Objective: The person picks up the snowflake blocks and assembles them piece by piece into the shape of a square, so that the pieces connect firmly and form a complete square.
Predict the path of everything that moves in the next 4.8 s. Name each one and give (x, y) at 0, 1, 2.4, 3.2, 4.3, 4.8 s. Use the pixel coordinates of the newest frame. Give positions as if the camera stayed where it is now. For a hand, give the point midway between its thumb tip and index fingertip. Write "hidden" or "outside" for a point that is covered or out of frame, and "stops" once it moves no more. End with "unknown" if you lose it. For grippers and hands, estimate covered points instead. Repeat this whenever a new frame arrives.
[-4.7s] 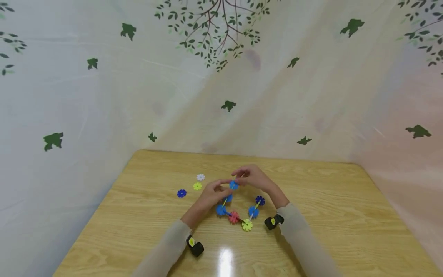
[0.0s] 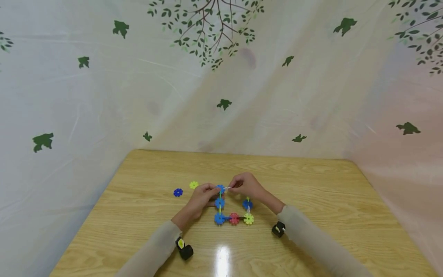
yellow snowflake block: (194, 185) (194, 185) (194, 185) (195, 185) (220, 182) (231, 181)
right hand: (229, 190) (229, 191) (201, 180) (196, 185) (222, 180) (231, 179)

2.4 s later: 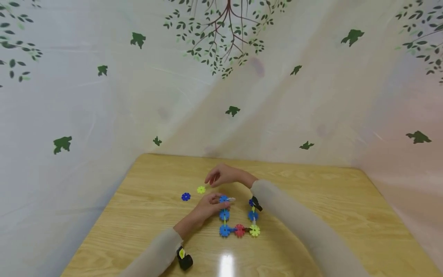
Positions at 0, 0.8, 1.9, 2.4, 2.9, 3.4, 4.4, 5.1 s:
yellow snowflake block: (201, 190) (203, 189) (228, 187) (239, 186) (237, 192) stops
right hand: (209, 184) (204, 189) (229, 185) (239, 184) (239, 190) stops

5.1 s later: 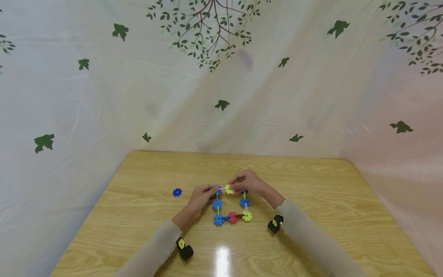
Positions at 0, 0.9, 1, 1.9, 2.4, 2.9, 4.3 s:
dark blue snowflake block: (177, 192) (177, 192) (177, 192) (177, 192) (176, 192) (196, 181) (233, 181)
right hand: (230, 186) (224, 184) (221, 181) (182, 188) (179, 191) (196, 183) (235, 180)

